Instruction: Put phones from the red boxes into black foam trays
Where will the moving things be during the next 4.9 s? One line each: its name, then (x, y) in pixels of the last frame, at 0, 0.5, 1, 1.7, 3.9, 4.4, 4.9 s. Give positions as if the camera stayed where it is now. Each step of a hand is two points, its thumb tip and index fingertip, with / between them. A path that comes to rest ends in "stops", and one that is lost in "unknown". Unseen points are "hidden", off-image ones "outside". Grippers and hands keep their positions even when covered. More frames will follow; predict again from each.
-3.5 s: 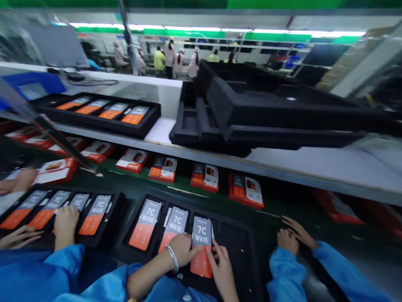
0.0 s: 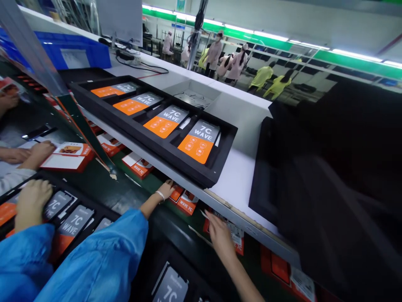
grey and orange 7C Wave phone: (177, 194) (221, 220) stops
grey and orange 7C Wave phone: outside outside outside outside hidden (173, 181) (173, 181)
left hand: (176, 185)/(175, 181) (160, 208)/(160, 218) outside outside unknown
right hand: (213, 224)/(205, 213) (213, 234)/(210, 230) outside outside (214, 241)/(213, 228) (175, 198)/(175, 188) unknown

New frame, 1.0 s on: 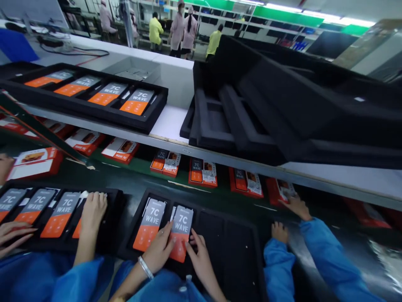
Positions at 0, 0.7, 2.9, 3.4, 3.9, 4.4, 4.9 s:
grey and orange 7C Wave phone: (181, 233) (179, 231) hidden (152, 155) stops
right hand: (188, 243)/(189, 230) (191, 239)/(187, 229) (184, 176)/(183, 170) (153, 164)/(151, 157) unknown

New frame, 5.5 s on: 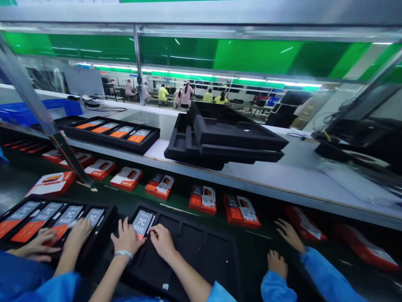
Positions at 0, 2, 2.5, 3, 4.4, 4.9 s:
grey and orange 7C Wave phone: (141, 226) hidden (143, 178) (144, 182) (186, 195) (186, 195)
black foam tray: (179, 256) hidden hidden hidden (173, 254) (386, 225)
white barcode label: hidden hidden (158, 174) (152, 182) (199, 196) (199, 196)

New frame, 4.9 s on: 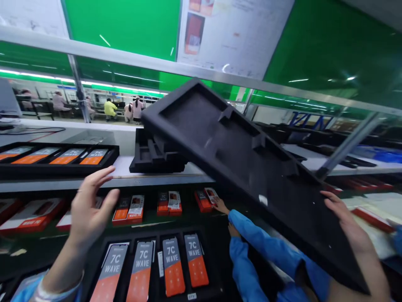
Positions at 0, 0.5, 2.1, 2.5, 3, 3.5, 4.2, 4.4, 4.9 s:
black foam tray: (254, 172) (304, 197) (170, 140) stops
grey and orange 7C Wave phone: (196, 259) (196, 259) (196, 259) (192, 257) (193, 258) (197, 255) (154, 239) (125, 222) (127, 213)
white barcode label: hidden hidden hidden hidden hidden hidden (190, 246) (189, 245) (191, 236)
left hand: (120, 188)/(113, 166) (172, 158)/(183, 146) (125, 213)/(125, 211) (191, 268)/(186, 254) (190, 262)/(183, 245) (192, 249)/(187, 241) (146, 233)/(148, 236) (119, 218)/(122, 222) unknown
right hand: (327, 195)/(316, 186) (344, 241)/(336, 229) (208, 218)/(205, 218) (194, 260)/(195, 245) (199, 253)/(197, 245) (206, 250)/(203, 246) (198, 250)/(190, 241) (197, 244)/(186, 240) (203, 219)/(197, 207)

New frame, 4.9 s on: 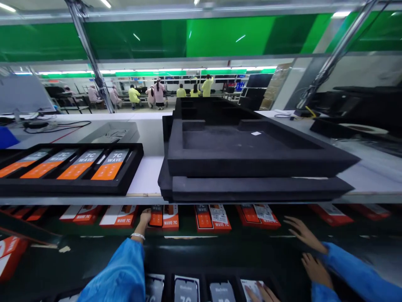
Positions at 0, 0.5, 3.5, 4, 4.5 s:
grey and orange 7C Wave phone: (158, 234) (159, 217) (191, 211) stops
grey and orange 7C Wave phone: (222, 293) (222, 293) (146, 231) (153, 216) (157, 216)
white barcode label: (252, 290) (253, 281) (205, 209) stops
white barcode label: hidden hidden outside (187, 254) (168, 210)
right hand: (270, 263)/(264, 248) (264, 223)/(252, 214) outside unknown

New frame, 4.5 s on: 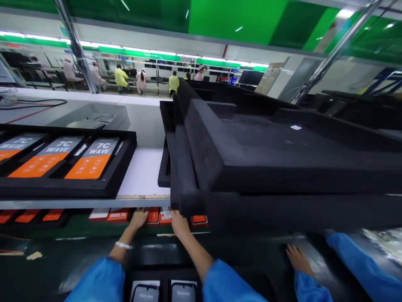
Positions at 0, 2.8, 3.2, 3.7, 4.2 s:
grey and orange 7C Wave phone: (152, 216) (162, 211) (162, 211) (162, 211) hidden
grey and orange 7C Wave phone: (183, 293) (136, 210) (137, 207) (143, 208) (147, 207)
white barcode label: (167, 212) (183, 209) stops
white barcode label: hidden (177, 290) (175, 289) (177, 291) (173, 206)
left hand: (151, 205)/(151, 203) (133, 200)/(131, 197) (135, 214)/(131, 205) (141, 211)/(134, 203) (121, 238)/(122, 235)
right hand: (171, 218)/(168, 210) (190, 295)/(173, 284) outside/(171, 288) (186, 297)/(171, 283) (180, 213)/(173, 206)

